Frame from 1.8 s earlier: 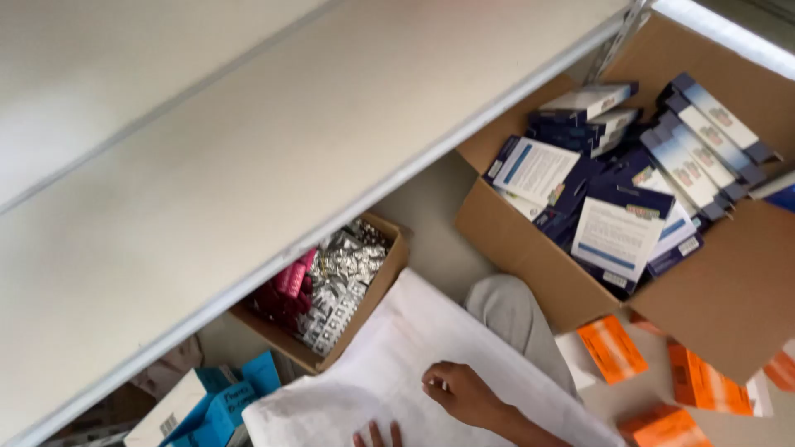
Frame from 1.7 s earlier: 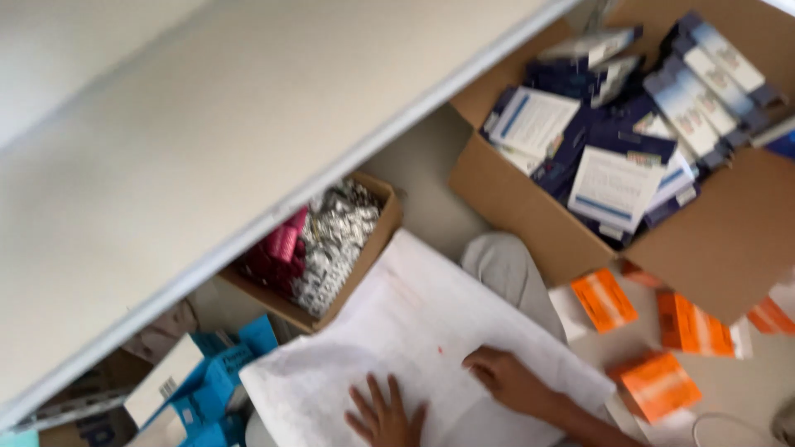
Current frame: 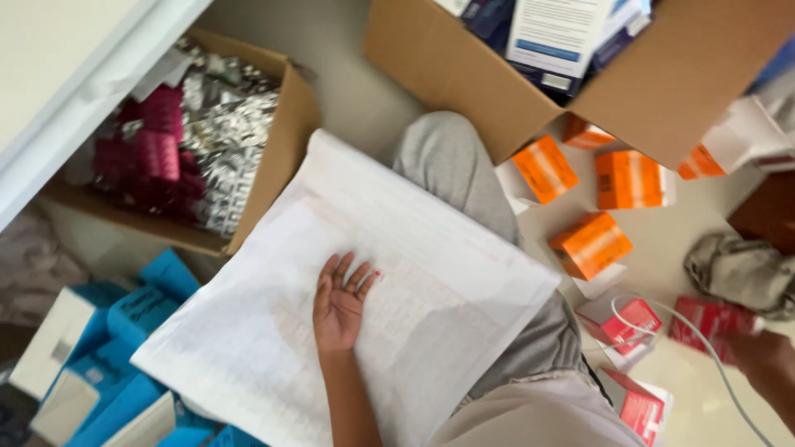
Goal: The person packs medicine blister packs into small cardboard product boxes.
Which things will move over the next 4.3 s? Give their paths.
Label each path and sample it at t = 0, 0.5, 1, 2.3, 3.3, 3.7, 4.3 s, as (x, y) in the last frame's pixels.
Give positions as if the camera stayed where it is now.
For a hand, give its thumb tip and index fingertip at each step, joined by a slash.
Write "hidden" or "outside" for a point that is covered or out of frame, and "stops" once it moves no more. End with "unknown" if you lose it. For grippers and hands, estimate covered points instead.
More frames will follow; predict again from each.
red and white medicine box: (711, 328) (616, 327) (428, 327) (265, 298) (285, 292) (295, 297) (292, 297)
left hand: (326, 280)/(336, 257) (394, 302)/(389, 263) (398, 335)/(376, 268) (254, 345)/(230, 296) (264, 324)/(242, 308) (271, 321)/(261, 303) (281, 329)/(258, 308)

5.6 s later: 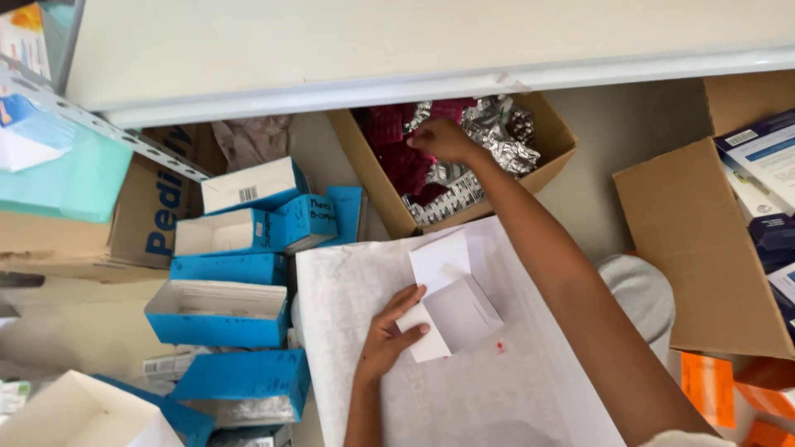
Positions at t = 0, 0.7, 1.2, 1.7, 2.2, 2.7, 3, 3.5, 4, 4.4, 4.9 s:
red and white medicine box: (455, 310) (442, 292) (445, 295) (448, 297) (445, 308) (443, 316) (447, 319) (449, 321) (448, 316) (448, 317) (454, 327)
white printed leaflet: hidden hidden (431, 123) (487, 339) (463, 306) (469, 309) (472, 297) (447, 300) (447, 312) (449, 314) (454, 316)
left hand: (428, 330)/(424, 291) (418, 309)/(412, 273) (419, 312)/(413, 273) (421, 325)/(420, 283) (428, 324)/(422, 287) (427, 329)/(422, 289) (424, 333)/(417, 291) (430, 337)/(424, 295) (431, 337)/(424, 295) (428, 337)/(424, 296) (425, 349)/(432, 312)
right hand: (407, 148)/(416, 147) (354, 79)/(357, 64) (473, 115)/(450, 144) (483, 329)/(487, 318) (473, 295)/(463, 281) (482, 296)/(477, 293) (486, 293)/(484, 286) (465, 311)/(450, 302) (463, 333)/(448, 313) (457, 340)/(451, 336) (447, 358)/(446, 345)

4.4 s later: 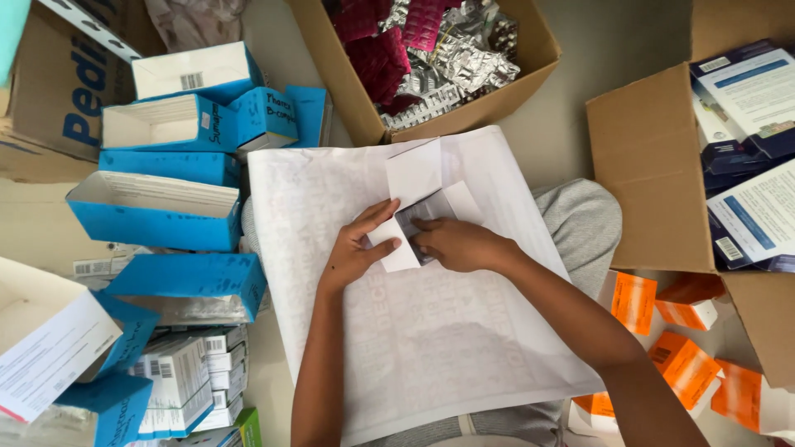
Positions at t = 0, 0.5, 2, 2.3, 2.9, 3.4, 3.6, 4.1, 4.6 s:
red and white medicine box: (420, 226) (425, 233) (427, 240) (431, 242) (424, 237) (422, 235) (417, 236) (420, 234) (427, 245)
white printed leaflet: (420, 227) (425, 228) (426, 244) (435, 246) (431, 244) (430, 253) (419, 241) (421, 229) (424, 247)
magenta blister pack: hidden hidden hidden hidden hidden (426, 239) (428, 242) (419, 267) (435, 262)
left hand: (398, 245)/(398, 204) (394, 254)/(406, 215) (415, 270)/(406, 268) (417, 266)/(428, 250) (414, 263)/(427, 221) (414, 268)/(410, 211) (406, 274)/(403, 216) (418, 289)/(409, 261) (411, 284)/(407, 276)
right hand: (426, 251)/(420, 250) (415, 266)/(415, 257) (466, 184)/(459, 183) (439, 75)/(432, 35) (442, 54)/(420, 35) (455, 229)/(449, 219) (464, 248)/(446, 235) (445, 270)/(426, 269) (462, 109)/(468, 117)

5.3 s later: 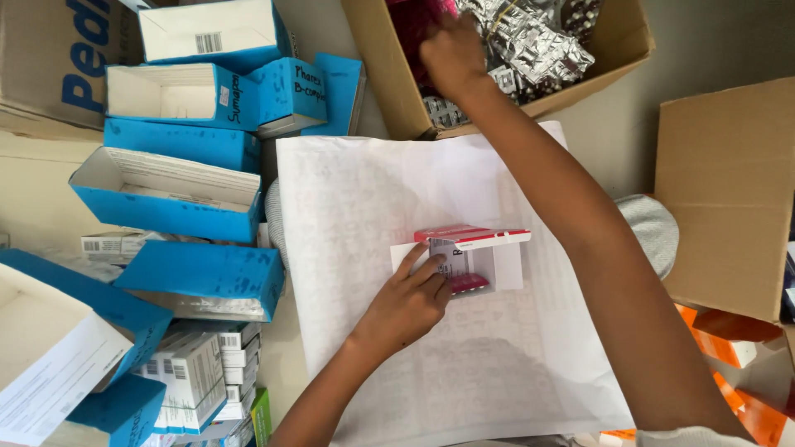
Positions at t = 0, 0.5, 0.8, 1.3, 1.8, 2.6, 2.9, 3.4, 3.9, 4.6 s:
red and white medicine box: (462, 258) (459, 259) (453, 252) (443, 243) (436, 239) (441, 239) stops
white printed leaflet: (451, 258) (453, 258) (450, 251) (446, 240) (441, 228) (436, 236) (443, 237) (439, 237) (440, 238) hidden
magenta blister pack: (466, 284) (466, 283) (462, 275) (455, 267) (442, 266) (458, 262) (464, 261) (464, 260) (463, 261) (455, 262)
magenta blister pack: hidden hidden (522, 159) (445, 253) (440, 254) (448, 265) (459, 252) (461, 251) (460, 252) (454, 254)
magenta blister pack: hidden hidden hidden hidden hidden hidden hidden (449, 40) (547, 249) (446, 237)
left hand: (435, 293)/(434, 292) (436, 296)/(441, 286) (431, 289)/(436, 279) (425, 282)/(433, 271) (427, 278)/(434, 267) (433, 278)/(436, 254) (435, 280)/(438, 261) (424, 276)/(436, 257) (433, 282)/(435, 266) (434, 284)/(437, 258)
right hand: (437, 54)/(436, 50) (441, 54)/(436, 51) (550, 155)/(549, 154) (479, 255)/(469, 242) (485, 258)/(460, 241) (459, 270)/(455, 263) (500, 71)/(494, 71) (466, 53)/(452, 50) (570, 209)/(571, 206) (494, 248)/(474, 239)

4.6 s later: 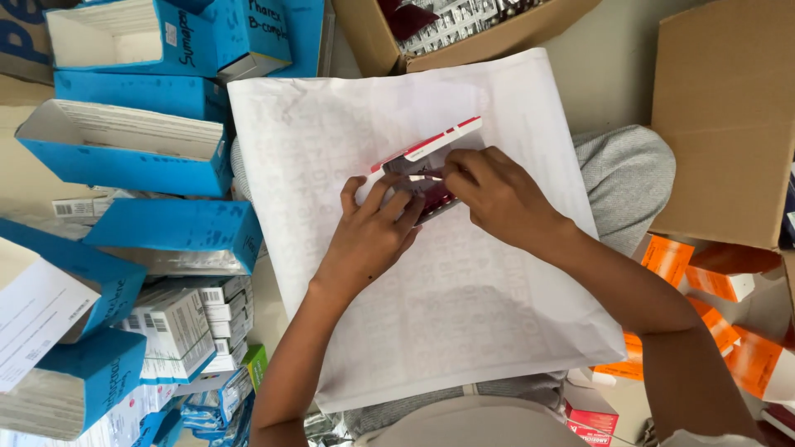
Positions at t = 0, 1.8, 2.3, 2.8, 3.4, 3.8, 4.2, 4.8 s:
red and white medicine box: (425, 183) (435, 185) (435, 191) (428, 189) (434, 187) (441, 193) (440, 191) (441, 199)
magenta blister pack: (425, 178) (448, 193) hidden hidden hidden hidden hidden hidden
magenta blister pack: hidden (409, 23) (436, 182) (431, 202) (447, 191) (447, 193) (448, 190) hidden
magenta blister pack: hidden hidden (410, 24) (410, 24) (410, 24) (401, 33) (458, 9) (439, 186)
left hand: (416, 229)/(416, 201) (428, 227)/(426, 200) (425, 234)/(420, 207) (425, 230)/(419, 200) (437, 225)/(423, 198) (438, 231)/(425, 198) stops
right hand: (476, 187)/(453, 177) (429, 18)/(428, 12) (468, 188)/(463, 172) (464, 205)/(436, 199) (489, 137)/(483, 132) (412, 49)/(399, 25) (480, 16)/outside (466, 180)/(456, 169)

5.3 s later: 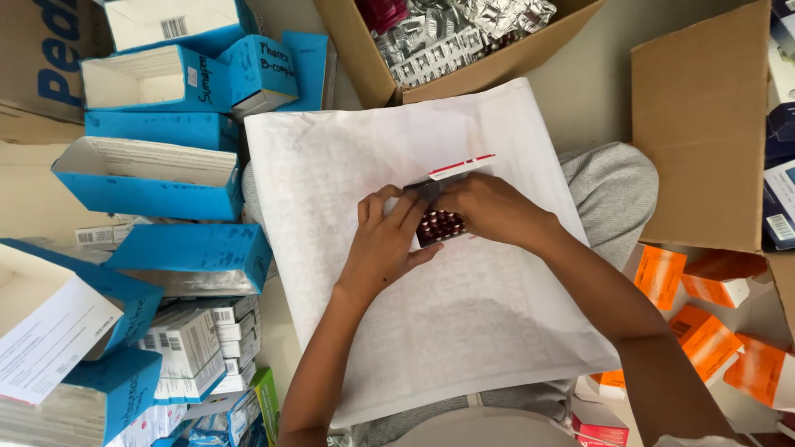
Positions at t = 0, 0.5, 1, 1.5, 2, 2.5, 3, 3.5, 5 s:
magenta blister pack: hidden hidden hidden hidden hidden outside (474, 22) (468, 58) (432, 208)
right hand: (464, 219)/(445, 211) (469, 200)/(437, 195) (408, 20)/outside (392, 50)/(369, 25) (375, 20)/(364, 9) outside (506, 24)/(493, 10) (488, 87)/(484, 56) (456, 219)/(431, 204)

